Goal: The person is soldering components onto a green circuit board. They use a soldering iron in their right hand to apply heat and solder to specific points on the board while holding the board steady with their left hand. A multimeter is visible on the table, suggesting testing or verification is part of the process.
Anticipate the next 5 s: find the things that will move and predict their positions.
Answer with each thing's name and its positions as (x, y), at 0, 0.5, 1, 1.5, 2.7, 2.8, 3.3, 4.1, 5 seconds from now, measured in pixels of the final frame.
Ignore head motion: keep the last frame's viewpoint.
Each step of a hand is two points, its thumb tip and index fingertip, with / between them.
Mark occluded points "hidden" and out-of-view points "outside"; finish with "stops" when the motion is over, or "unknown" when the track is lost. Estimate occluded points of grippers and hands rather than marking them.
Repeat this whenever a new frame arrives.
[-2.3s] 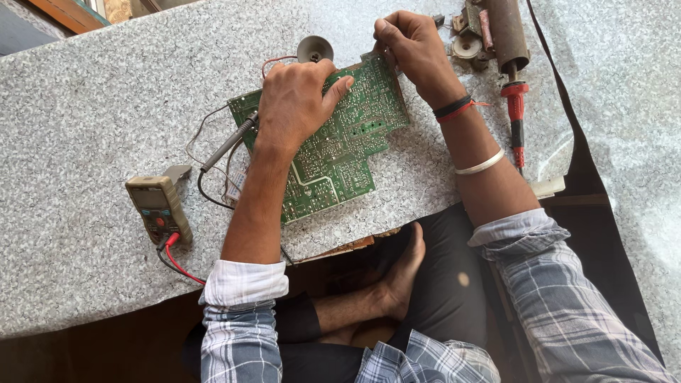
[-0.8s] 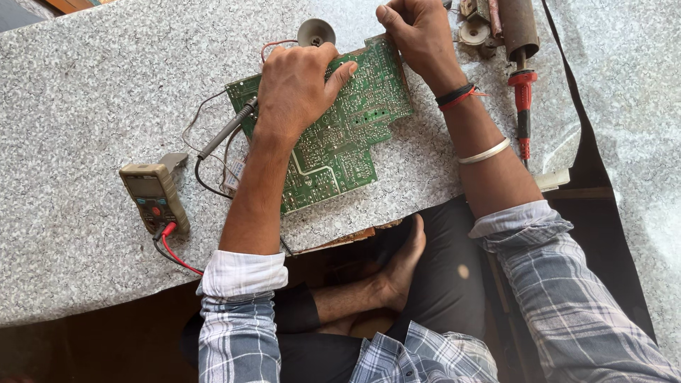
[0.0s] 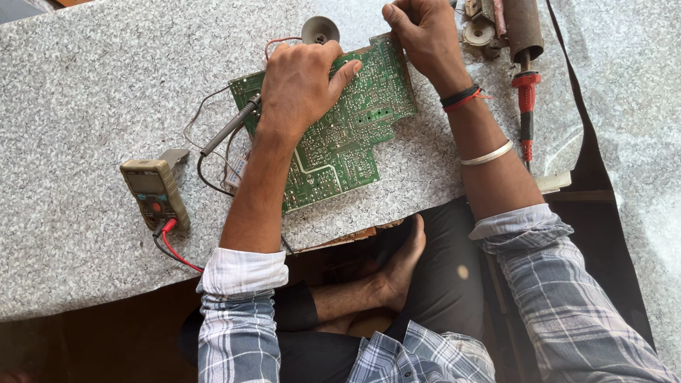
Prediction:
green circuit board: (329, 121) (329, 121) (329, 122) (331, 122) (324, 114) (322, 112) stops
left hand: (361, 68)/(333, 66) (360, 67)/(334, 64) (360, 68)/(334, 66) (360, 67)/(333, 66) (350, 55)/(319, 63) (347, 53)/(316, 61) (338, 49)/(312, 50) (342, 53)/(314, 48) (340, 53)/(314, 60)
right hand: (386, 8)/(389, 16) (387, 7)/(390, 17) (385, 7)/(391, 19) (384, 7)/(391, 18) outside/(408, 12) (398, 4)/(400, 24) (397, 15)/(394, 13) (398, 23)/(396, 33) (380, 18)/(385, 21)

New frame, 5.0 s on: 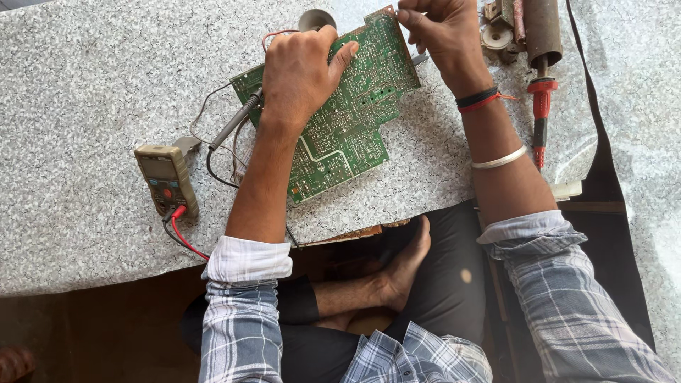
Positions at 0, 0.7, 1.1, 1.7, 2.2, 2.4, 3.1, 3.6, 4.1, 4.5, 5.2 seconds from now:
right hand: (399, 15)/(404, 19) (396, 22)/(399, 13) (387, 28)/(395, 22) (386, 24)/(391, 19) (390, 22)/(397, 18) (401, 11)/(409, 7) (402, 13)/(401, 10) (412, 8)/(405, 2) (407, 16)/(403, 19) (405, 15)/(398, 15) (409, 11)/(398, 13)

